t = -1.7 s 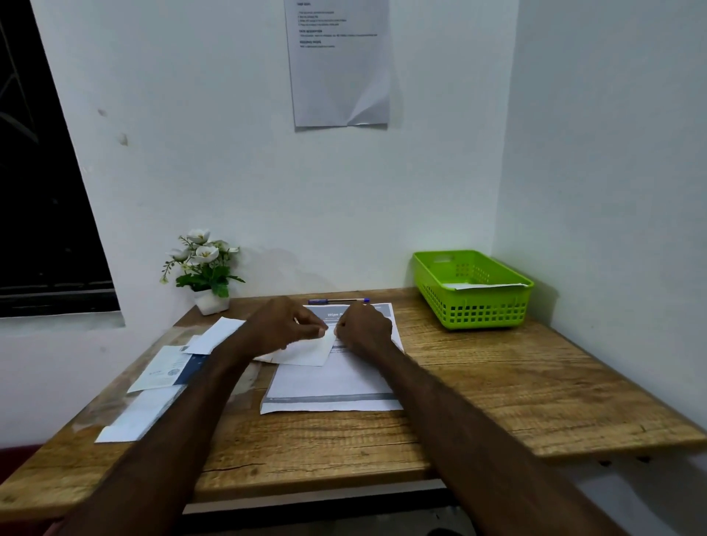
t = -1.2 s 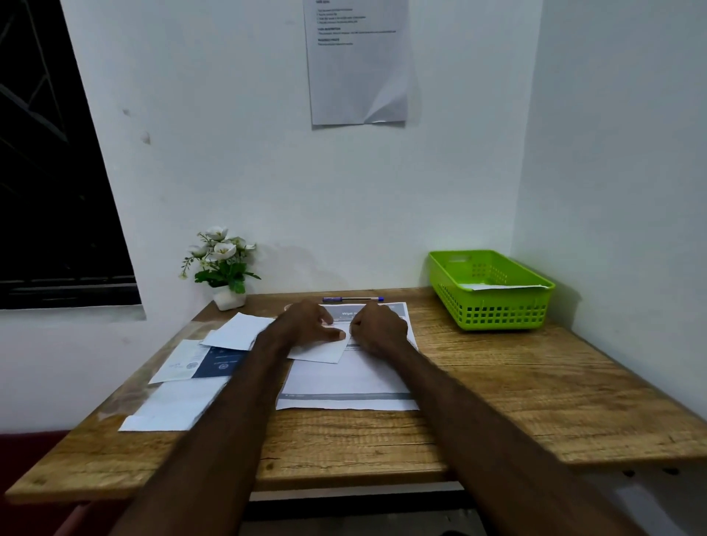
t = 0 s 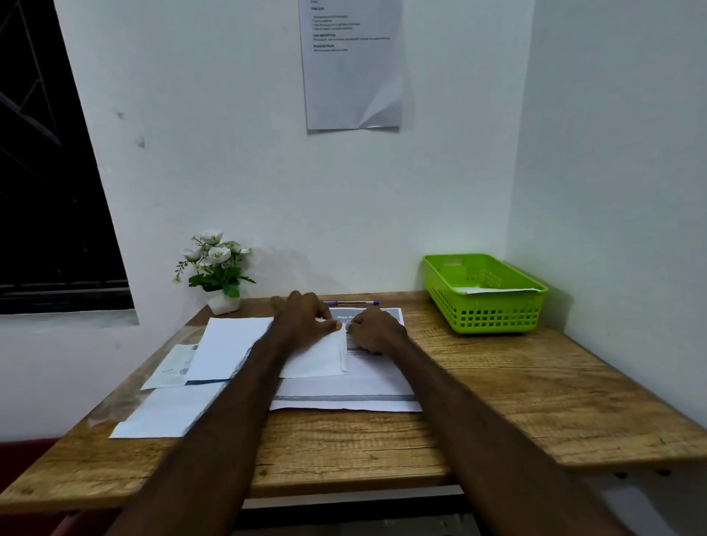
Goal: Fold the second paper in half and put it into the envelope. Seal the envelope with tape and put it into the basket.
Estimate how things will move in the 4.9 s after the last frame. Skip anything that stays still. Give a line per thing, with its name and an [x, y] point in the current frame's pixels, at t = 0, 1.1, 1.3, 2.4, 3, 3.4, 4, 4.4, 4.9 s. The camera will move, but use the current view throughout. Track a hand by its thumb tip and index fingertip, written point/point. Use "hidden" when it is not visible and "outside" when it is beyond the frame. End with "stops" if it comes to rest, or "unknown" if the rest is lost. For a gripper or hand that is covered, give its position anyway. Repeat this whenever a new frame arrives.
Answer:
white envelope: [252, 343] [327, 333] [345, 363] [347, 372] stops
small tape roll: hidden [284, 314] [285, 314] [290, 316] [316, 285] [333, 289] [332, 294] [331, 296] [316, 294]
left hand: [338, 321]/[327, 326] [317, 269]/[308, 279] [318, 311]/[313, 322] [283, 316]/[289, 312] [313, 283]/[312, 288] [329, 282]/[333, 291] [331, 292]/[333, 291] [330, 293]/[328, 296] [317, 297]/[314, 300]
right hand: [352, 327]/[354, 337] [377, 280]/[379, 285] [376, 304]/[377, 314] [366, 322]/[361, 325] [331, 290]/[335, 279] [335, 286]/[340, 282] [343, 285]/[344, 286] [343, 282]/[344, 287] [350, 280]/[350, 284]

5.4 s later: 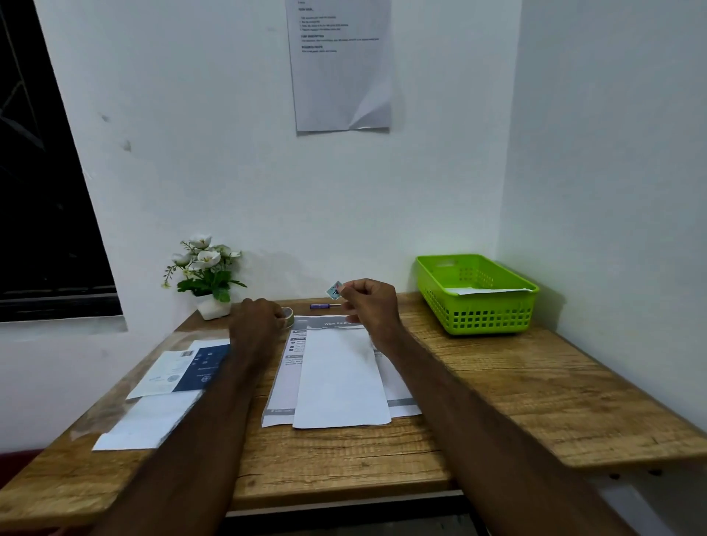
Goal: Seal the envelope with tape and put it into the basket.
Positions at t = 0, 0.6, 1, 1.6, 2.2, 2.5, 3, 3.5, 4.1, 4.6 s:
white envelope: [339, 377] [339, 377] [339, 377] [339, 377] [339, 377] [339, 377] [343, 378] [344, 376] [342, 363] [343, 362]
teal patterned piece of tape: [335, 290] [338, 276] [328, 276] [326, 294] [349, 315] [349, 317] [349, 321] [353, 315] [354, 290] [349, 290]
left hand: [281, 313]/[281, 314] [314, 267]/[318, 289] [323, 276]/[327, 285] [320, 287]/[320, 297] [322, 322]/[322, 326] [326, 326]/[320, 328] [335, 325]/[312, 316] [338, 318]/[338, 323] [334, 283]/[337, 289] [335, 278]/[336, 285]
right hand: [342, 289]/[342, 291] [346, 281]/[342, 284] [336, 279]/[332, 284] [335, 290]/[337, 299] [356, 316]/[350, 320] [358, 318]/[351, 323] [361, 319]/[352, 323] [358, 317]/[351, 320] [355, 294]/[355, 295] [350, 291]/[354, 297]

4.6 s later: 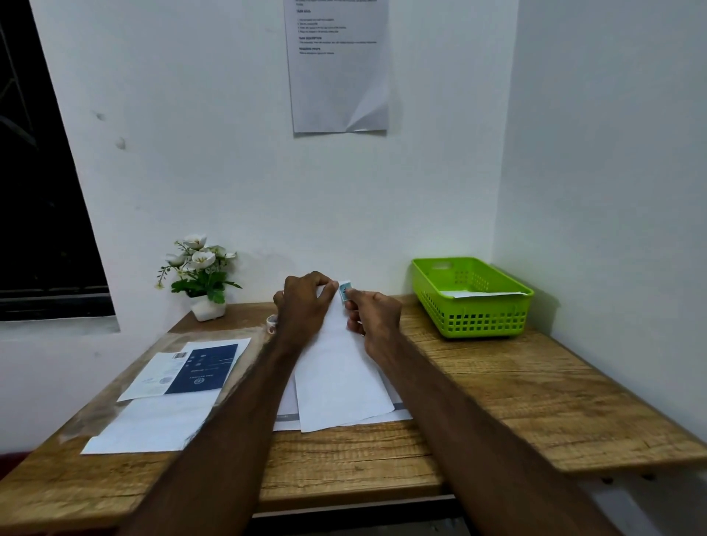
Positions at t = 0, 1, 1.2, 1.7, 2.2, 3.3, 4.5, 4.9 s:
left hand: [330, 280]/[331, 287] [336, 283]/[335, 291] [335, 284]/[336, 293] [343, 291]/[340, 296] [335, 284]/[336, 292] stops
right hand: [346, 293]/[349, 299] [346, 292]/[349, 303] [347, 293]/[349, 306] [345, 297]/[352, 312] [337, 288]/[348, 308] [343, 290]/[350, 290] [342, 286]/[347, 287] [340, 280]/[348, 287]

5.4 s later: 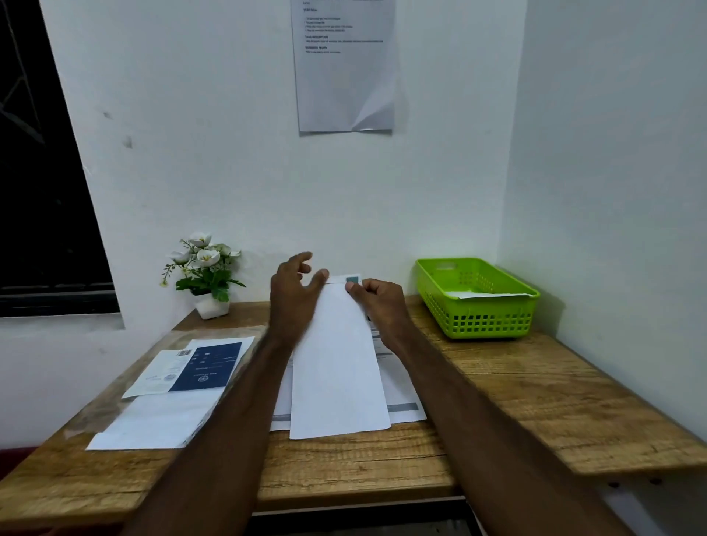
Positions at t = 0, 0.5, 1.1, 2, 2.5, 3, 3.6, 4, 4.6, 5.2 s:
white envelope: [337, 358] [334, 352] [335, 349] [337, 346] [340, 345] [339, 346] [343, 347] [338, 345] [333, 343] [342, 335]
teal patterned piece of tape: [352, 282] [355, 281] [363, 275] [359, 271] [357, 270] [357, 274] [364, 276] [357, 271] [348, 268] [350, 259]
left hand: [324, 272]/[313, 258] [316, 272]/[318, 289] [317, 265]/[321, 283] [310, 260]/[317, 275] [309, 260]/[313, 275] [308, 261]/[315, 276] [317, 261]/[321, 280] [307, 259]/[314, 274] [297, 258]/[308, 274] [297, 257]/[310, 274]
right hand: [348, 287]/[354, 300] [350, 290]/[348, 295] [355, 277]/[354, 289] [354, 276]/[351, 288] [349, 279]/[351, 295] [361, 278]/[352, 285] [357, 266]/[359, 274] [353, 277]/[347, 288] [343, 336]/[337, 327] [375, 348]/[374, 343]

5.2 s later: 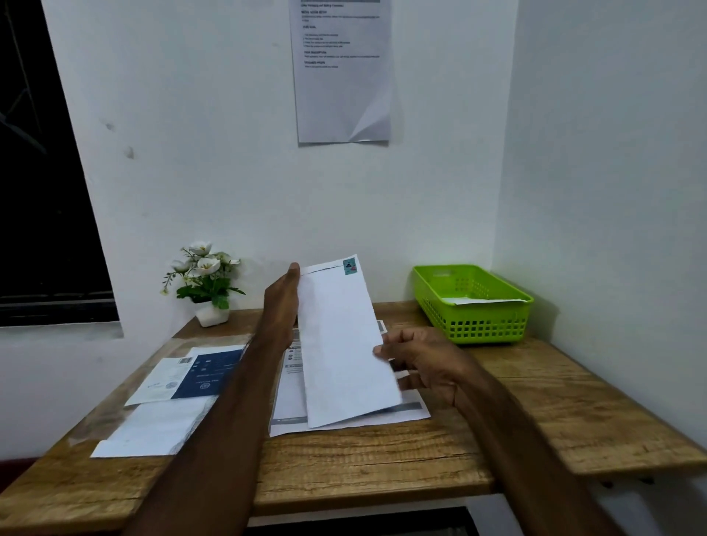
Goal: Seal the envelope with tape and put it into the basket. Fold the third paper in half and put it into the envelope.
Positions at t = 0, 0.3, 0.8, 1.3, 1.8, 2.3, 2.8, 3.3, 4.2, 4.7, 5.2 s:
white envelope: [342, 340] [408, 284] [446, 238] [482, 296] stops
teal patterned piece of tape: [349, 266] [389, 219] hidden hidden hidden hidden hidden hidden hidden hidden hidden
printed paper with gray bands: [292, 377] [292, 377] [292, 377] [292, 377] [292, 377] [292, 377] [346, 373] [362, 385] [357, 335] [347, 317] [349, 316]
left hand: [297, 265]/[309, 282] [299, 269]/[317, 283] [323, 289]/[329, 308] [325, 290]/[331, 309] [284, 320]/[291, 318] [286, 329]/[285, 325] [281, 325]/[275, 330] [295, 332]/[284, 329] [301, 287]/[302, 287] [315, 284]/[319, 288] [310, 288]/[318, 289]
right hand: [375, 353]/[373, 349] [439, 264]/[438, 261] [474, 258]/[466, 255] [434, 265]/[440, 276] [363, 307]/[367, 301] [361, 337]/[372, 316] [359, 336]/[366, 319] [374, 348]/[380, 326] [372, 303]/[383, 286] [390, 266]/[387, 264] [396, 269]/[388, 261]

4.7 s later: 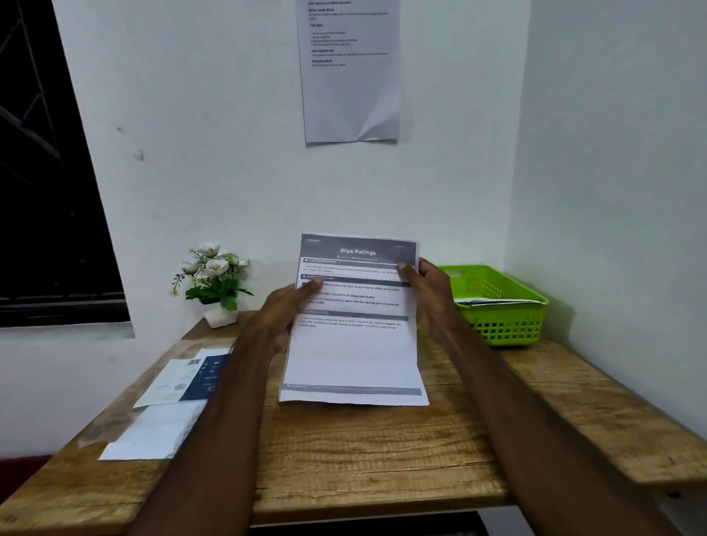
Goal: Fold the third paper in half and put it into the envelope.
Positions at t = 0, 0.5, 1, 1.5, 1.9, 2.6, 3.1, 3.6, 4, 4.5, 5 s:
printed paper with gray bands: [356, 320] [357, 319] [352, 329] [350, 328] [352, 329] [351, 338] [344, 333] [349, 317] [352, 306] [346, 312] [346, 312]
left hand: [323, 285]/[327, 289] [318, 289]/[326, 290] [282, 265]/[321, 280] [304, 284]/[310, 276] [310, 271]/[314, 272] [314, 270]/[321, 272] [298, 269]/[306, 271] [317, 284]/[318, 293] [312, 294]/[318, 301] [283, 270]/[313, 288] [303, 280]/[308, 278]
right hand: [399, 267]/[396, 264] [405, 269]/[397, 262] [417, 302]/[389, 269] [426, 286]/[404, 259] [352, 269]/[348, 259] [341, 272]/[348, 282] [398, 272]/[396, 282] [395, 283]/[389, 280] [401, 273]/[394, 268] [400, 286]/[388, 273] [426, 280]/[406, 255]

